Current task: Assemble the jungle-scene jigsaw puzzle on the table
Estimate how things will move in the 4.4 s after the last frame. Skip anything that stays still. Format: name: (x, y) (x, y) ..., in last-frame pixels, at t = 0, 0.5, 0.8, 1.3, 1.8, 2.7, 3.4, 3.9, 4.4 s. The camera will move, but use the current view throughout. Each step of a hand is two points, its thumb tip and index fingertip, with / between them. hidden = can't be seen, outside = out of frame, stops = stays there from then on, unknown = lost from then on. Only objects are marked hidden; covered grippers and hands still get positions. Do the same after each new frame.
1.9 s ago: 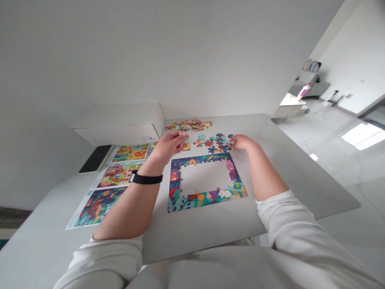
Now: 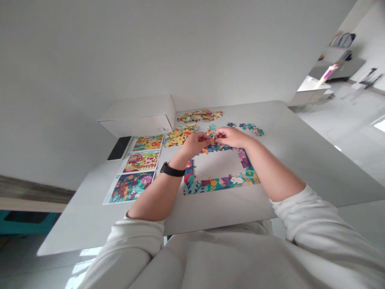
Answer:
dark blue and orange puzzle piece: (212, 141) (214, 142) (215, 144) (219, 151) (216, 153) stops
left hand: (214, 141)/(210, 143) (213, 141)/(209, 144) (212, 143)/(210, 146) (209, 145)/(208, 144) (211, 155)/(214, 149) stops
right hand: (215, 142)/(215, 139) (216, 144)/(216, 142) (215, 145)/(215, 143) (219, 151)/(219, 150) (217, 152)/(217, 151) (221, 145)/(219, 145) (243, 127)/(242, 128) (235, 140)/(236, 135) (238, 136)/(237, 133)

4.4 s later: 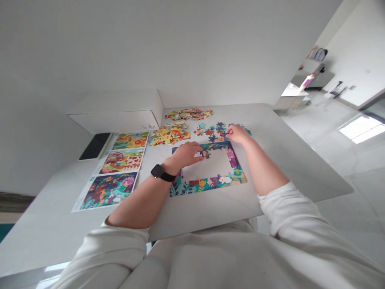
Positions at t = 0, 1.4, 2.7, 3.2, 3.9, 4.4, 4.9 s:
blue, orange and maroon puzzle piece: (230, 132) (201, 147) (198, 152) (191, 165) (196, 166) stops
left hand: (202, 157)/(203, 151) (197, 145)/(196, 147) (193, 150)/(192, 152) (187, 161)/(187, 162) (195, 162)/(187, 163) (190, 132)/(180, 145) (175, 121)/(176, 134)
right hand: (227, 137)/(226, 134) (204, 147)/(204, 144) (202, 150)/(202, 149) (205, 150)/(204, 149) (210, 146)/(210, 145) (227, 126)/(229, 128) (215, 134)/(214, 134)

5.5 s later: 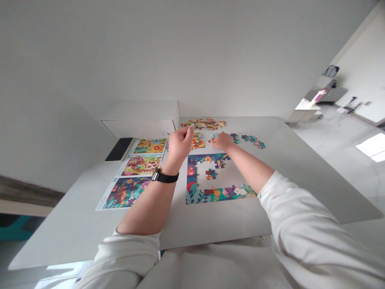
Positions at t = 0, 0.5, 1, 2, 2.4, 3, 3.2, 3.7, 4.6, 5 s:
orange and brown puzzle piece: (214, 141) (211, 140) (217, 161) (214, 176) (214, 178) (213, 181) stops
left hand: (192, 126)/(185, 140) (196, 126)/(189, 141) (207, 156)/(205, 155) (211, 173)/(208, 176) (210, 174)/(207, 179) (208, 176)/(206, 177) (203, 175)/(206, 172) (205, 175)/(210, 173) (204, 173)/(208, 169) (203, 175)/(207, 172)
right hand: (211, 144)/(216, 140) (214, 140)/(213, 140) (216, 157)/(218, 155) (216, 172)/(216, 170) (215, 178)/(216, 175) (215, 181)/(215, 177) (215, 181)/(215, 177) (216, 181)/(215, 178) (218, 177)/(216, 173) (220, 174)/(216, 171)

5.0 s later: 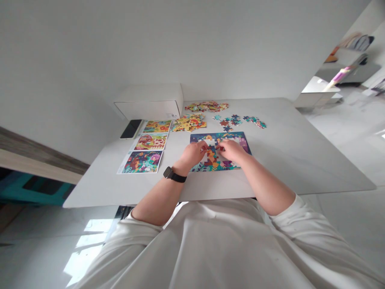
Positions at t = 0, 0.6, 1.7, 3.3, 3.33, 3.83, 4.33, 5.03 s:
left hand: (203, 151)/(207, 149) (205, 153)/(209, 151) (209, 158)/(214, 155) (188, 118)/(188, 123) (188, 115)/(187, 120) (203, 88)/(200, 108) (190, 91)/(191, 98) (197, 93)/(197, 100)
right hand: (219, 151)/(216, 149) (218, 151)/(216, 148) (220, 148)/(217, 147) (239, 124)/(236, 121) (242, 121)/(238, 118) (234, 114)/(233, 116) (218, 120)/(220, 119) (216, 117)/(219, 116)

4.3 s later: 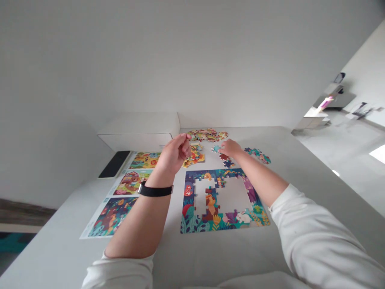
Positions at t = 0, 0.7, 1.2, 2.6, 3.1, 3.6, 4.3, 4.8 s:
light teal puzzle piece: (217, 149) (217, 153) (244, 193) (242, 221) (246, 218) (246, 221) (250, 231) (256, 236)
left hand: (189, 132)/(190, 139) (198, 138)/(197, 145) (221, 185)/(213, 183) (226, 200)/(227, 194) (227, 203)/(229, 196) (227, 211)/(232, 202) (230, 214)/(233, 208) (231, 216)/(236, 210)
right hand: (219, 150)/(221, 149) (218, 152)/(220, 150) (238, 180)/(240, 175) (231, 198)/(230, 191) (235, 196)/(233, 192) (235, 196)/(232, 193) (236, 196)/(232, 192) (239, 200)/(235, 197)

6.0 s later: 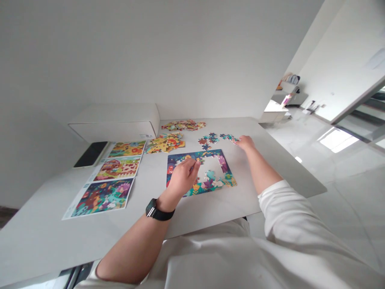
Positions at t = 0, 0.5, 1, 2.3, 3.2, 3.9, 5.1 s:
teal and pink puzzle piece: (235, 140) (235, 140) (224, 138) (203, 162) (203, 163) (202, 172) (204, 172)
left hand: (199, 162)/(194, 173) (198, 161)/(197, 171) (198, 158)/(197, 160) (200, 163)/(197, 162) (202, 164)/(199, 168) (202, 175)/(196, 181) (201, 171)/(198, 176)
right hand: (235, 142)/(238, 142) (233, 142)/(237, 142) (225, 138)/(226, 138) (205, 159)/(205, 159) (205, 161)/(203, 159) (203, 171)/(201, 169) (204, 169)/(203, 167)

